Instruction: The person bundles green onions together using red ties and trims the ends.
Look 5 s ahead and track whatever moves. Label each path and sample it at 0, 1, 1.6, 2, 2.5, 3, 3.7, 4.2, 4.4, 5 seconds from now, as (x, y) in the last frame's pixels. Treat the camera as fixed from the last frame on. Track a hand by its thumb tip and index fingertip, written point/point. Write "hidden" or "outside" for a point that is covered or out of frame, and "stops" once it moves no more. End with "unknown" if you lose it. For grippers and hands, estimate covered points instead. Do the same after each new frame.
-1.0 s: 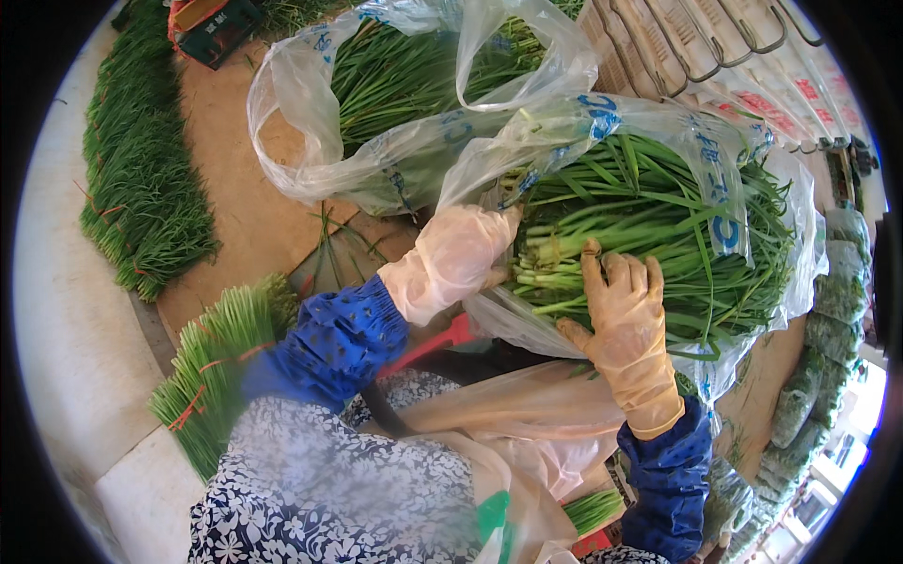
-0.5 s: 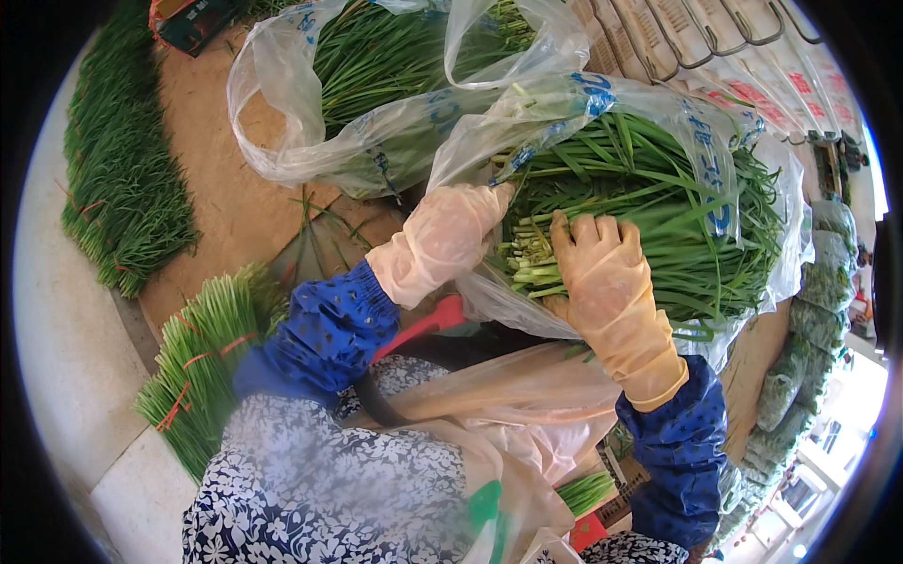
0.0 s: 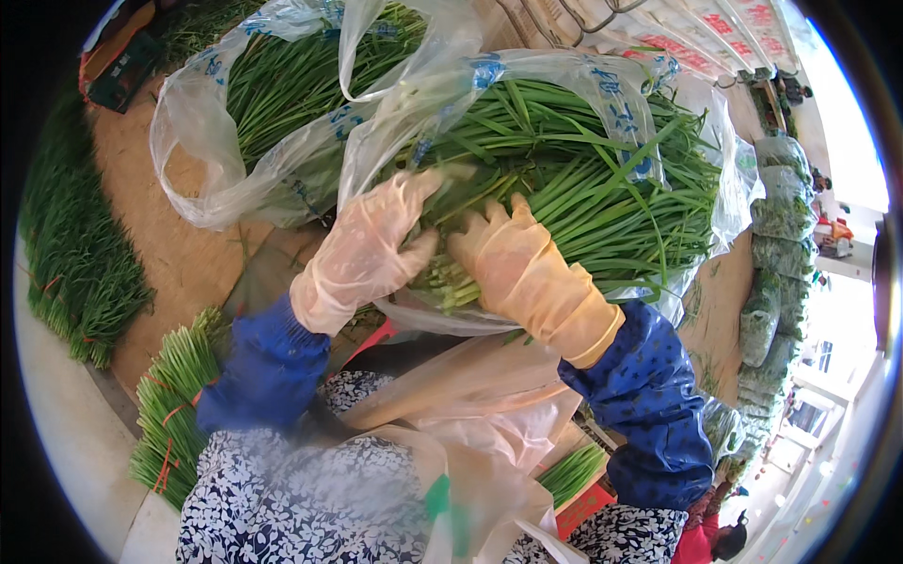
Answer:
bunch of green onions: (571, 228) (809, 334) (736, 392) (713, 390) (738, 427) (704, 405) (710, 386) (611, 378) (615, 371) (634, 407)
clear plastic bag of green onions: (310, 102) (310, 102) (317, 86) (314, 82) (277, 79) stops
left hand: (430, 235)/(449, 177) (346, 172)/(349, 119) (297, 200)/(290, 192) (276, 179)/(278, 178) (363, 308)/(408, 222) (708, 457)/(726, 431) (676, 413)/(700, 349) (624, 417)/(614, 408) (624, 411)/(616, 415) (583, 445)/(576, 444)
right hand: (484, 265)/(469, 237) (648, 309)/(671, 269) (597, 274)/(610, 233) (604, 304)/(614, 268) (636, 325)/(645, 287) (783, 396)/(793, 354) (611, 402)/(613, 393) (607, 397)/(605, 390) (584, 410)/(591, 404) (629, 440)/(635, 412)

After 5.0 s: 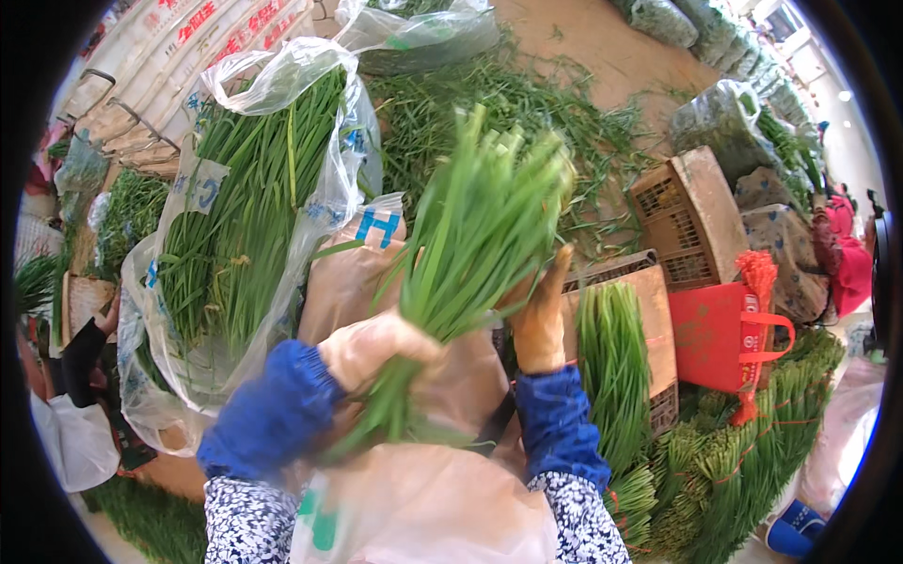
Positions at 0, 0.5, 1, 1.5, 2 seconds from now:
bunch of green onions: (463, 261) (394, 352) (387, 363) (357, 350) (327, 333)
left hand: (438, 360)/(438, 364) (352, 454)/(364, 433) (344, 463)/(351, 425) (314, 459)/(322, 418) (284, 452)/(299, 439)
right hand: (557, 271)/(543, 236) (521, 198)/(493, 197) (546, 185)/(553, 174) (540, 188)/(523, 189) (422, 265)/(410, 230)

